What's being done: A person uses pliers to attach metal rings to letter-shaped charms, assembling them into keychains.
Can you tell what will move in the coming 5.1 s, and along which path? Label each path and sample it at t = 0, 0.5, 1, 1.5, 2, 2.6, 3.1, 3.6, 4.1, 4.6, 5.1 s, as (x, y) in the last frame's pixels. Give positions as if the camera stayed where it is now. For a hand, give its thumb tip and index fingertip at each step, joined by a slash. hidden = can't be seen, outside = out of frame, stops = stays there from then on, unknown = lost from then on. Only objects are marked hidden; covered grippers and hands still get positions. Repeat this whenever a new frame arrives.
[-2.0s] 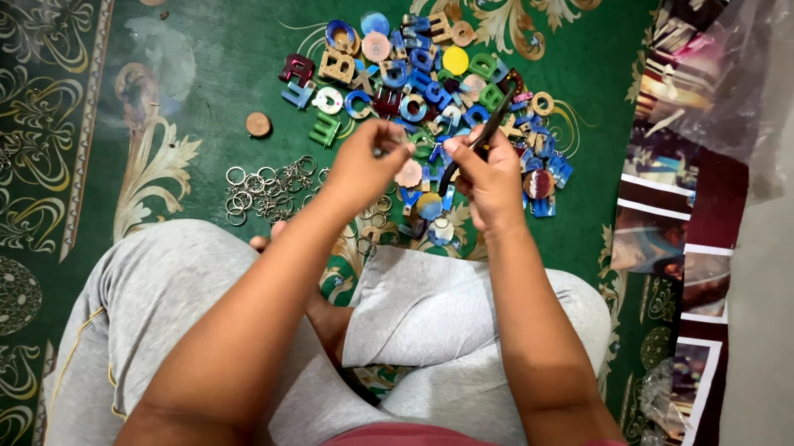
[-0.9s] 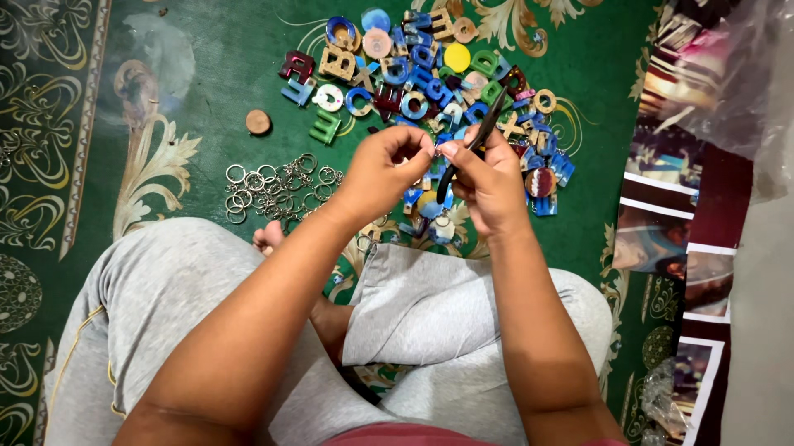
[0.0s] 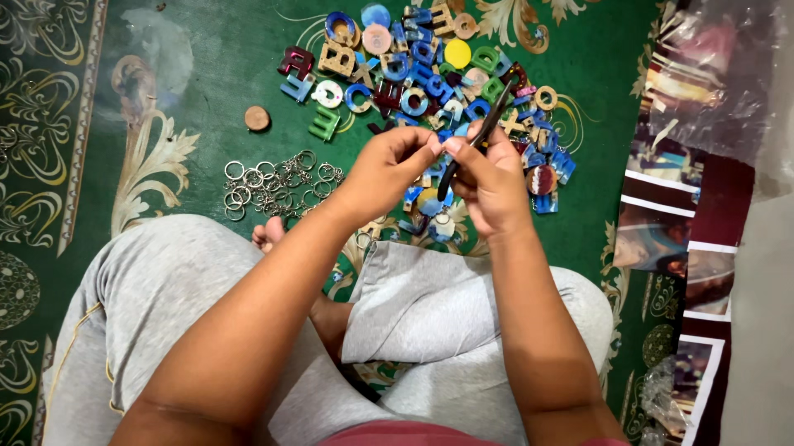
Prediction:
black pliers: (479, 139) (479, 139) (493, 137) (496, 137) (453, 163) (441, 171) (443, 170) (445, 171) (444, 178) stops
metal key ring with chain: (443, 145) (439, 145) (446, 143) (443, 147) (418, 113) (417, 116) (417, 117) (418, 121) (417, 130) (416, 135) (413, 139)
left hand: (436, 149)/(442, 153) (438, 137)/(448, 141) (439, 142)/(442, 143) (440, 145)/(439, 141) (410, 112)/(421, 113) (408, 110)/(414, 115) (410, 111)/(415, 120) (414, 123)/(418, 121) (414, 132)/(408, 148) (417, 132)/(397, 160) (408, 137)/(391, 160)
right hand: (450, 141)/(470, 133) (446, 149)/(468, 136) (453, 141)/(480, 133) (446, 143)/(473, 139) (450, 162)/(438, 152) (432, 194)/(439, 194) (432, 194)/(434, 192) (438, 196)/(444, 197) (434, 198)/(435, 199) stops

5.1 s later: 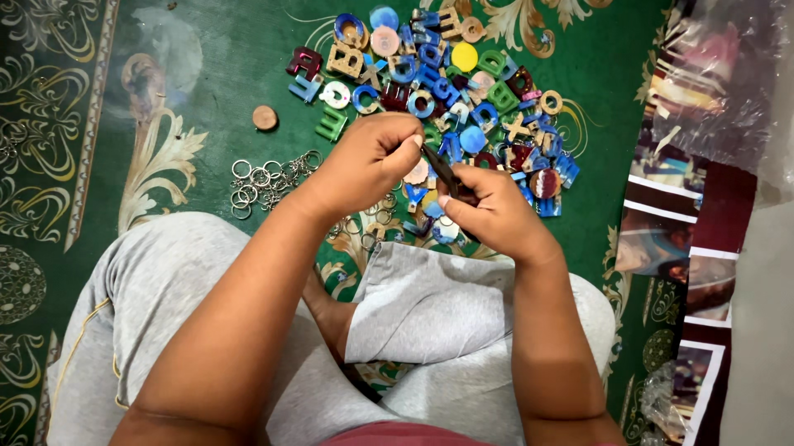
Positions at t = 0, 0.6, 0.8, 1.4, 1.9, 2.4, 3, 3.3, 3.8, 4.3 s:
black pliers: (449, 182) (491, 161) (493, 161) (479, 160) (486, 157) (467, 165) (475, 152) (489, 149) (495, 143) (497, 143)
green letter E charm: (331, 124) (331, 124) (331, 124) (331, 124) (331, 124) (331, 124) (331, 124) (341, 134) (350, 145) (362, 125)
metal key ring with chain: (422, 142) (438, 140) (447, 152) (443, 154) (443, 157) (427, 153) (440, 155) (454, 150) (461, 147) (461, 147)
left hand: (417, 140)/(400, 163) (432, 135)/(425, 161) (446, 151)/(428, 173) (441, 151)/(426, 174) (442, 155)/(425, 176) (428, 149)/(413, 168) (437, 156)/(424, 170) (352, 135)/(342, 112) (358, 162)/(340, 140) (378, 140)/(349, 122)
right hand: (439, 202)/(443, 204) (449, 168)/(454, 155) (450, 165)/(456, 148) (442, 172)/(447, 154) (446, 165)/(451, 154) (434, 182)/(441, 163) (443, 162)/(447, 151) (456, 156)/(457, 148) (462, 154)/(464, 145) (464, 154)/(466, 147)

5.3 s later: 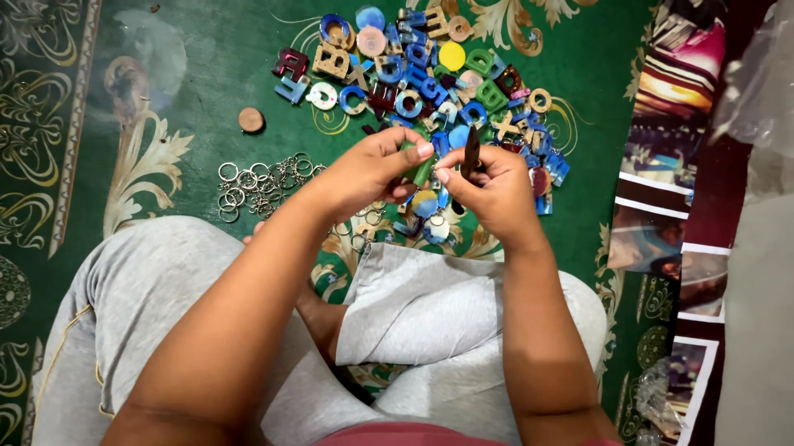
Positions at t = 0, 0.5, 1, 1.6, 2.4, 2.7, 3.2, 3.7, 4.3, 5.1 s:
black pliers: (470, 157) (471, 156) (477, 151) (469, 156) (446, 179) (443, 182) stops
green letter E charm: (422, 171) (423, 172) (416, 163) (408, 150) hidden hidden hidden hidden hidden (385, 147)
metal key ring with chain: (435, 168) (438, 164) (443, 159) (435, 156) (422, 136) (426, 147) (426, 147) (423, 142) (426, 132) (412, 132)
left hand: (424, 150)/(426, 152) (426, 151)/(427, 155) (431, 153)/(435, 152) (431, 158)/(432, 150) (415, 132)/(421, 135) (424, 144)/(428, 150) (422, 143)/(428, 151) (418, 141)/(422, 145) (423, 138)/(424, 125) (405, 137)/(407, 131)
right hand: (436, 179)/(439, 168) (438, 174)/(440, 165) (443, 162)/(445, 155) (433, 163)/(437, 153) (449, 200)/(448, 195) (431, 207)/(456, 203) (436, 204)/(457, 202) (436, 197)/(449, 203) (425, 187)/(434, 199) (443, 192)/(443, 197)

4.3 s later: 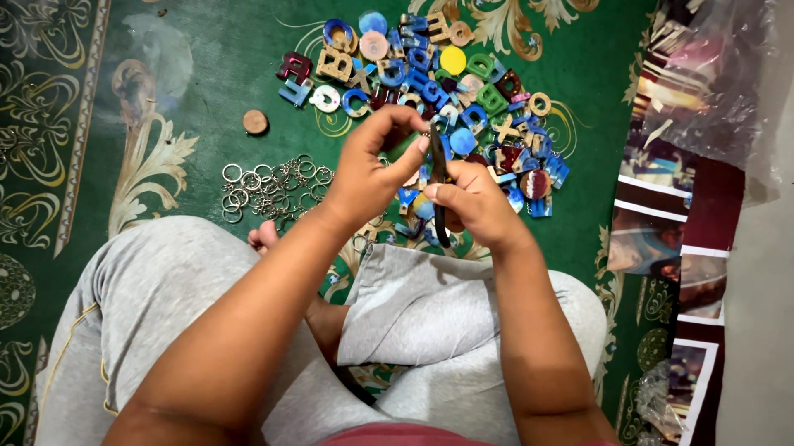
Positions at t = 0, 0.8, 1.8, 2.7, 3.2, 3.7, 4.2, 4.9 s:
black pliers: (439, 180) (442, 182) (431, 199) (429, 194) (447, 155) (464, 150) (578, 154) (549, 150)
green letter E charm: hidden (389, 146) (401, 172) (403, 168) (416, 163) (426, 159) (548, 140) (517, 163)
metal key ring with chain: (428, 133) (414, 132) (421, 144) (415, 134) (410, 145) hidden hidden hidden
left hand: (425, 139)/(426, 126) (407, 137)/(410, 131) (413, 140)/(421, 137) (411, 140)/(418, 140) (404, 138)/(408, 133) (397, 141)/(399, 132) (346, 146)/(340, 144) (348, 166)/(352, 157)
right hand: (426, 188)/(436, 199) (445, 192)/(445, 196) (434, 211)/(447, 208) (437, 186)/(435, 205) (422, 160)/(424, 161) (441, 160)/(444, 156) (563, 145)/(565, 153) (533, 144)/(534, 152)

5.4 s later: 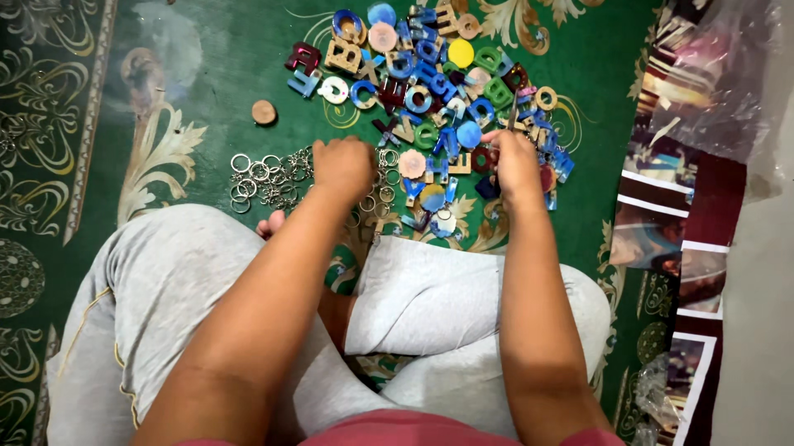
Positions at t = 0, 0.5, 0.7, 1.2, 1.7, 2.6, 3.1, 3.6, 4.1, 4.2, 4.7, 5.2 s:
black pliers: (510, 129) (467, 140) (454, 146) (467, 143) (475, 143) (478, 143) (457, 139) (460, 144) (459, 135) stops
metal key ring with chain: hidden (407, 146) (415, 149) (431, 148) (437, 149) (444, 137) (424, 139) (425, 142) (428, 144) (428, 144) (437, 140) (433, 139)
left hand: (367, 162)/(367, 167) (398, 146)/(403, 143) (405, 148)/(411, 142) (412, 154)/(426, 147) (418, 154)/(434, 156) (414, 137)/(416, 124) (423, 142)/(425, 123) (421, 141)/(421, 121) (425, 145)/(424, 120) (425, 146)/(425, 121) (433, 145)/(433, 135) (431, 138)/(429, 132)
right hand: (496, 137)/(487, 139) (452, 149)/(444, 146) (427, 152)/(425, 147) (445, 144)/(440, 145) (451, 139)/(449, 143) (454, 136)/(465, 150) (427, 151)/(426, 137) (431, 146)/(432, 132) (431, 147)/(434, 139) (432, 148)/(434, 141) (440, 135)/(441, 128) (432, 141)/(435, 132)

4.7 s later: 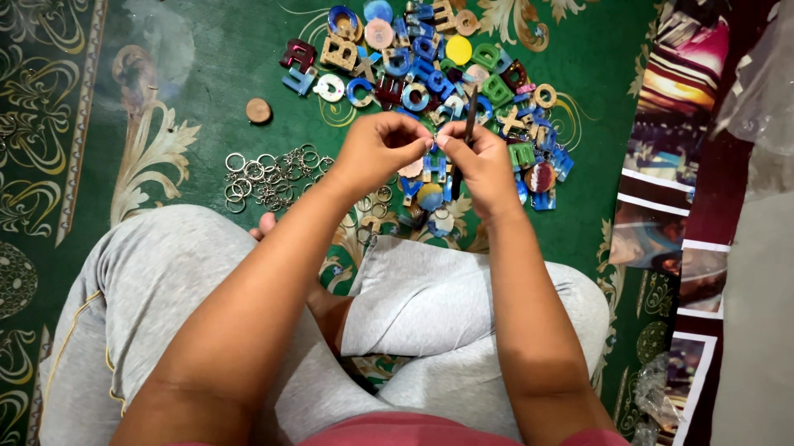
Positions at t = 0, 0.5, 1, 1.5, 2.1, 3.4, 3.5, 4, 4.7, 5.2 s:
black pliers: (466, 139) (462, 138) (468, 138) (490, 136) (504, 149) (449, 177) (450, 178) (451, 172) (454, 183) (448, 180)
metal key ring with chain: (434, 141) (431, 140) (436, 136) (448, 141) (460, 150) (427, 116) (427, 117) (427, 116) (422, 129) (419, 129)
left hand: (431, 146)/(430, 136) (428, 139)/(426, 133) (432, 138)/(432, 130) (441, 140)/(445, 137) (456, 151)/(454, 142) (422, 111)/(423, 121) (422, 112)/(422, 125) (421, 113)/(422, 126) (418, 125)/(409, 153) (409, 133)/(402, 157)
right hand: (437, 136)/(439, 130) (430, 142)/(432, 134) (440, 138)/(442, 131) (454, 143)/(456, 135) (465, 152)/(465, 145) (453, 188)/(437, 190) (436, 193)/(438, 192) (441, 182)/(434, 186) (444, 192)/(429, 196) (439, 191)/(425, 191)

